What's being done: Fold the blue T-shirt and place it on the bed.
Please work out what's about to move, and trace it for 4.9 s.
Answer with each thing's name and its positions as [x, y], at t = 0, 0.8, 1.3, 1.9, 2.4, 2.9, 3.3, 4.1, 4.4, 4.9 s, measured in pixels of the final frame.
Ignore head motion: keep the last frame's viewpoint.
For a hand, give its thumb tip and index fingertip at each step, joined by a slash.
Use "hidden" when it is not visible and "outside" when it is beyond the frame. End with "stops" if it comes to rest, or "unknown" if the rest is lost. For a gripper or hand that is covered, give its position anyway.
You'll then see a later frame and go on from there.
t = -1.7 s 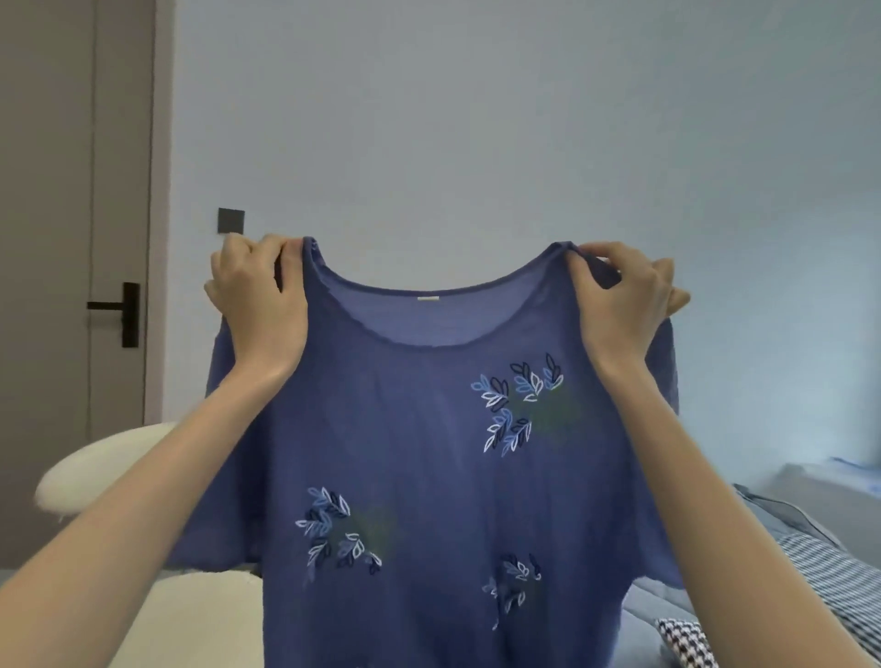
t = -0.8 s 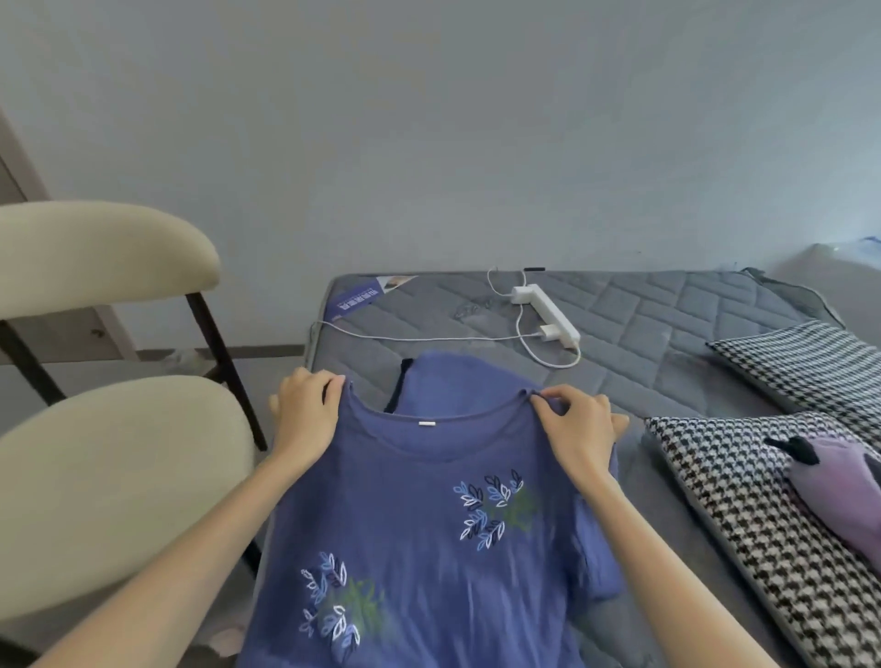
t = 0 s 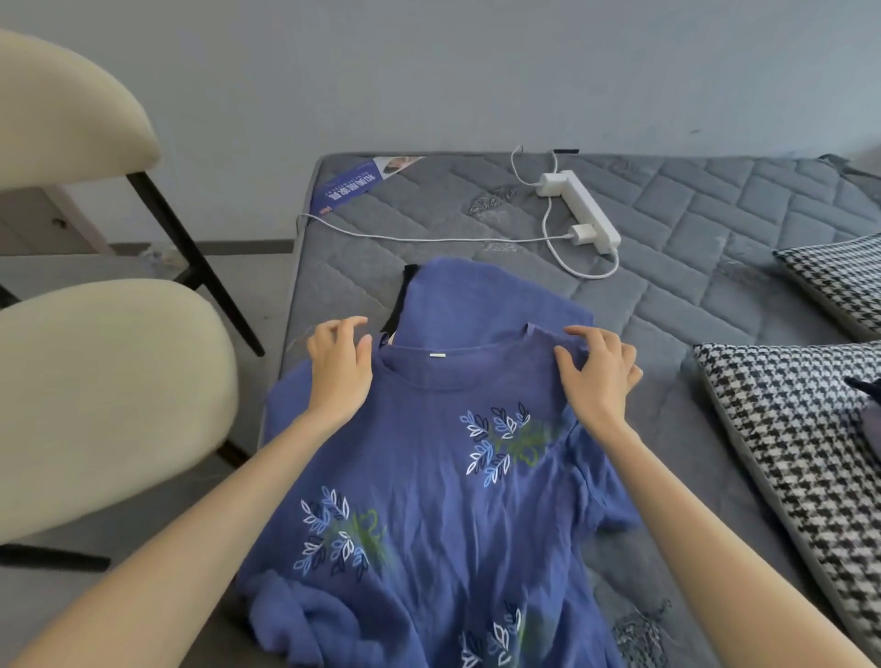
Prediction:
left hand: [363, 336]/[363, 319] [478, 509]/[470, 449] [481, 516]/[471, 447] [480, 517]/[472, 448] [478, 519]/[471, 445] [477, 518]/[472, 444] [477, 518]/[471, 443] [471, 521]/[466, 444] [468, 522]/[466, 446] [459, 520]/[458, 453]
right hand: [562, 347]/[566, 330] [605, 459]/[618, 481] [635, 429]/[619, 431] [654, 482]/[672, 464] [618, 405]/[605, 436] [646, 410]/[645, 411] [644, 424]/[656, 450] [528, 446]/[535, 390] [564, 458]/[580, 424] [548, 485]/[554, 414]

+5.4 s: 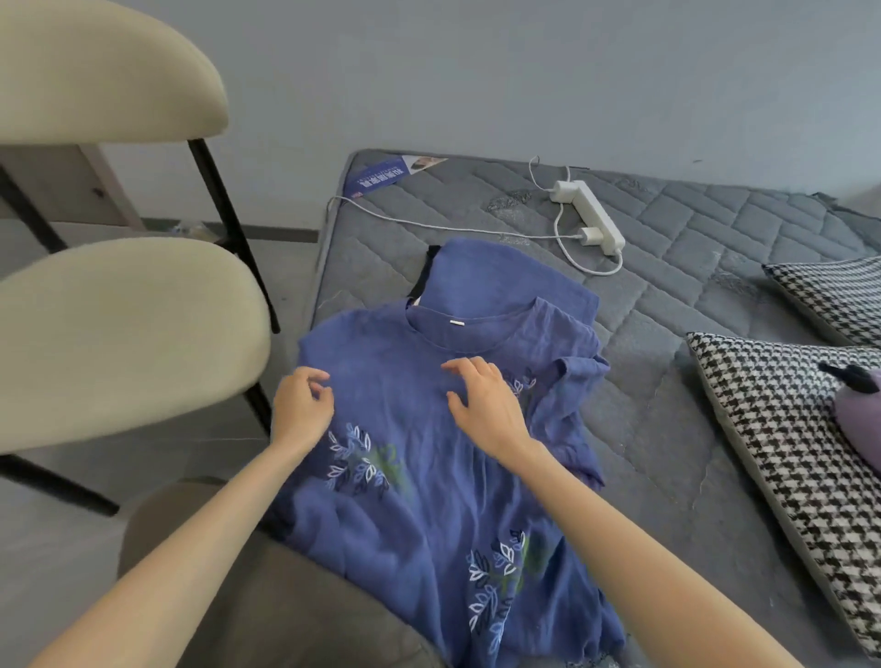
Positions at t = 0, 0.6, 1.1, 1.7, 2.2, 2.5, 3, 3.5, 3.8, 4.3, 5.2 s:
blue T-shirt with leaf embroidery: [438, 482] [442, 467] [435, 456] [434, 448] [424, 446] [438, 459] [444, 461] [437, 458] [437, 457] [432, 457] [438, 473]
left hand: [321, 390]/[323, 381] [303, 393]/[310, 404] [264, 376]/[270, 387] [244, 379]/[231, 373] [263, 378]/[237, 372] [349, 424]/[336, 407] [334, 460]/[310, 405] [287, 453]/[287, 429] [267, 438]/[270, 432] [263, 423]/[285, 412] [552, 464]/[557, 434]
right hand: [454, 390]/[447, 363] [370, 389]/[362, 369] [308, 340]/[309, 328] [288, 352]/[306, 351] [307, 310]/[296, 308] [386, 342]/[377, 343] [379, 362]/[380, 354] [328, 332]/[354, 341] [326, 319]/[326, 326] [406, 311]/[379, 302] [586, 337]/[585, 339]

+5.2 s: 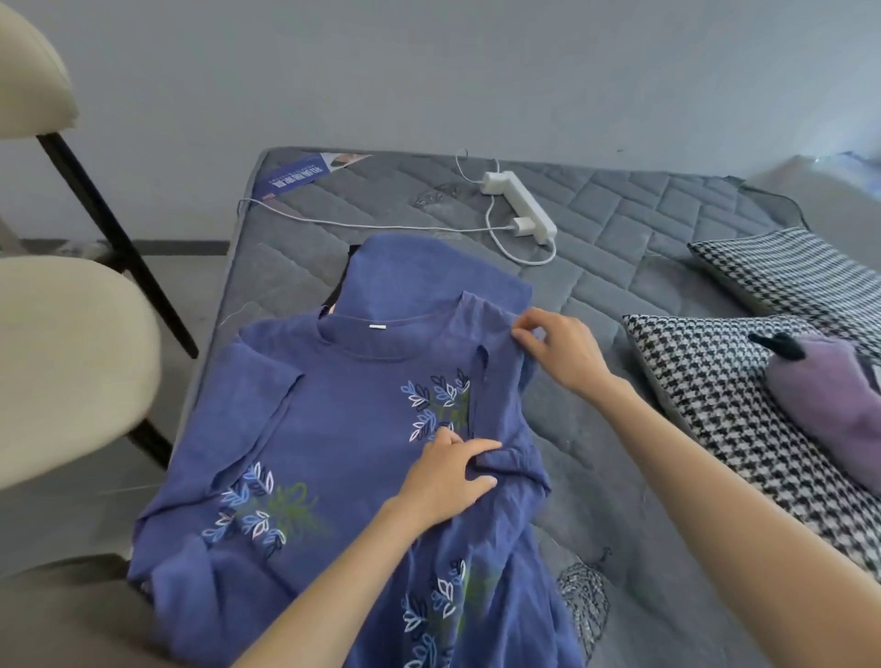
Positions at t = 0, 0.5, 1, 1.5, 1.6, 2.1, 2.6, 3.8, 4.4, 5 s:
blue T-shirt with leaf embroidery: [365, 503] [362, 501] [362, 498] [361, 493] [362, 495] [372, 501] [364, 501] [362, 488] [382, 430] [372, 545]
left hand: [493, 475]/[497, 439] [476, 465]/[484, 462] [481, 350]/[463, 348] [440, 332]/[437, 341] [441, 333]/[437, 340] [323, 350]/[347, 331] [289, 372]/[289, 365] [277, 303]/[261, 299] [258, 163]/[239, 163] [253, 436]/[250, 426]
right hand: [517, 330]/[517, 332] [506, 338]/[491, 327] [558, 361]/[526, 335] [533, 327]/[538, 330] [534, 326]/[538, 329] [465, 361]/[486, 291] [460, 363]/[471, 299] [474, 321]/[493, 308] [562, 209]/[563, 207] [514, 435]/[509, 423]

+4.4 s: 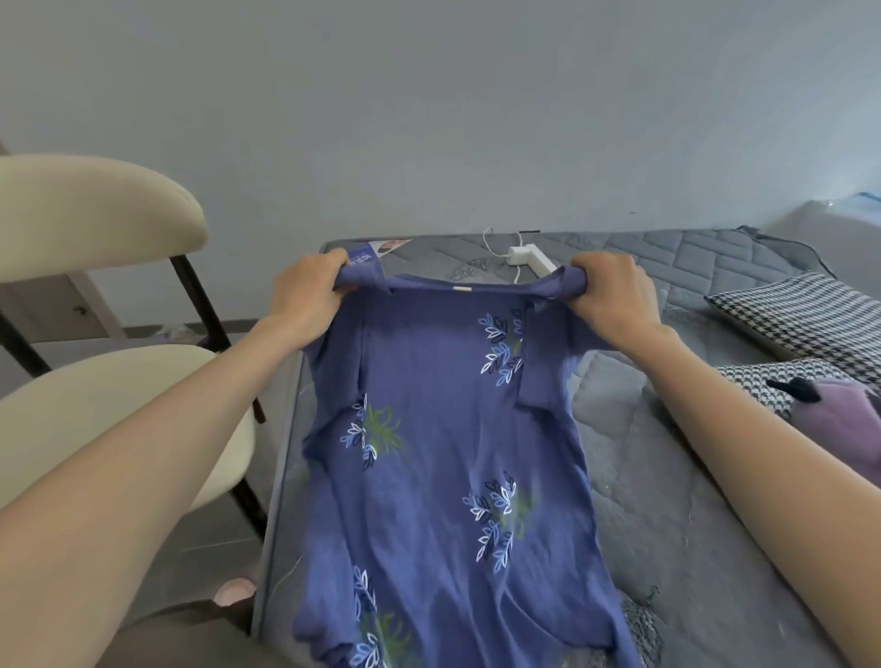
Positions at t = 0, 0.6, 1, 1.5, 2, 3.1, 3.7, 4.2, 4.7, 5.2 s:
blue T-shirt with leaf embroidery: [447, 475] [444, 576] [441, 578] [444, 562] [443, 563] [442, 559] [444, 562] [432, 524] [421, 352] [446, 566]
left hand: [349, 276]/[335, 277] [346, 483]/[344, 475] [370, 646]/[360, 589] [324, 465]/[327, 489] [318, 434]/[324, 450] [334, 432]/[309, 425] [375, 471]/[358, 439] [336, 433]/[310, 423] [228, 262]/[215, 273] [287, 459]/[238, 441]
right hand: [577, 293]/[578, 292] [556, 477]/[551, 467] [548, 649]/[545, 599] [556, 468]/[559, 492] [579, 444]/[574, 452] [577, 440]/[587, 435] [539, 481]/[551, 450] [536, 432]/[553, 420] [640, 277]/[643, 276] [619, 426]/[637, 434]

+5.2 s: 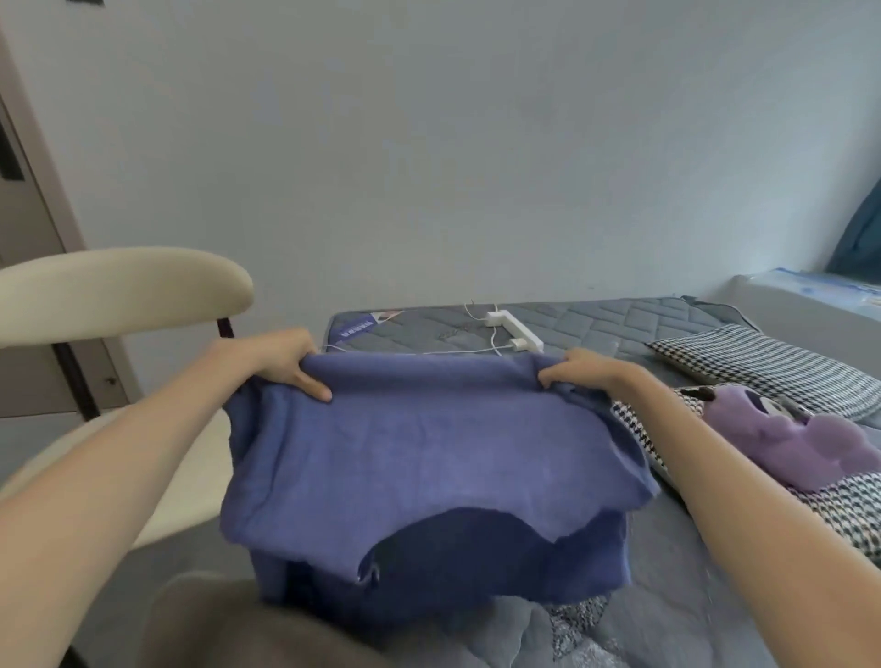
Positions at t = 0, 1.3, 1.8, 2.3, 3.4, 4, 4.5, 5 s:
blue T-shirt with leaf embroidery: [434, 475] [434, 509] [435, 526] [433, 533] [439, 542] [429, 546] [429, 545] [439, 543]
left hand: [333, 401]/[303, 389] [332, 443]/[357, 437] [316, 528]/[373, 493] [323, 554]/[376, 524] [442, 519]/[441, 484] [497, 529]/[484, 489] [487, 523]/[478, 487] [427, 521]/[409, 491]
right hand: [543, 385]/[555, 390] [562, 452]/[554, 443] [583, 541]/[571, 532] [582, 567]/[567, 566] [546, 508]/[557, 516] [569, 479]/[569, 494] [582, 481]/[591, 472] [477, 518]/[477, 495]

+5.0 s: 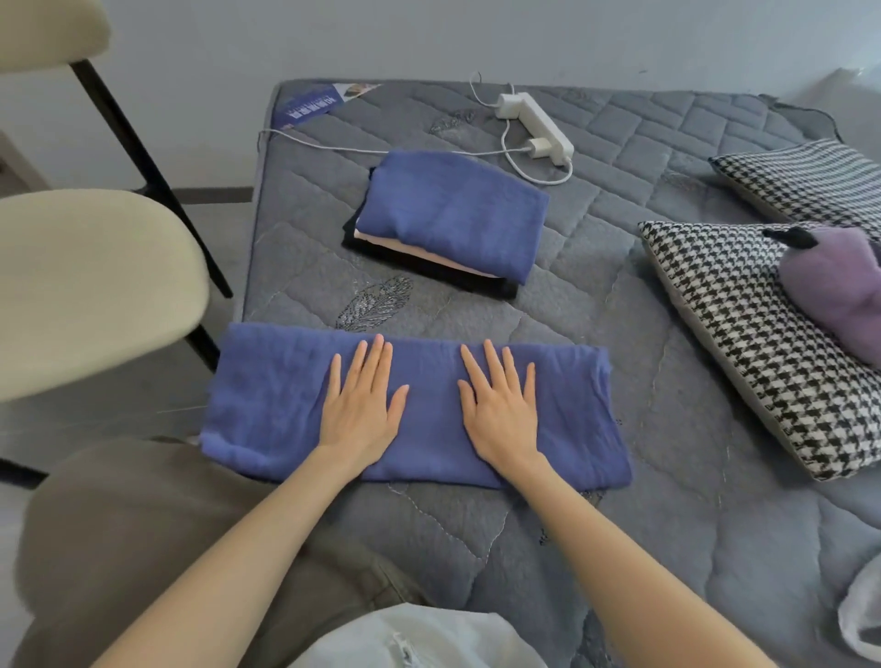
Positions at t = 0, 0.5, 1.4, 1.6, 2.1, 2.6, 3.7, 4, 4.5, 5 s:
blue T-shirt with leaf embroidery: [417, 408] [416, 407] [412, 404] [404, 415] [394, 414] [410, 411] [403, 401] [431, 391] [518, 378] [363, 292]
left hand: [401, 385]/[380, 344] [309, 359]/[283, 327] [230, 393]/[227, 401] [240, 414]/[233, 431] [217, 384]/[192, 375] [345, 451]/[325, 372] [304, 436]/[276, 382] [335, 403]/[308, 347] [477, 356]/[489, 351] [234, 214]/[243, 207]
right hand: [467, 382]/[468, 352] [528, 364]/[546, 338] [312, 357]/[332, 339] [294, 357]/[328, 353] [296, 338]/[337, 329] [346, 330]/[373, 351] [324, 329]/[340, 343] [358, 271]/[364, 287] [490, 206]/[494, 230] [362, 90]/[352, 98]

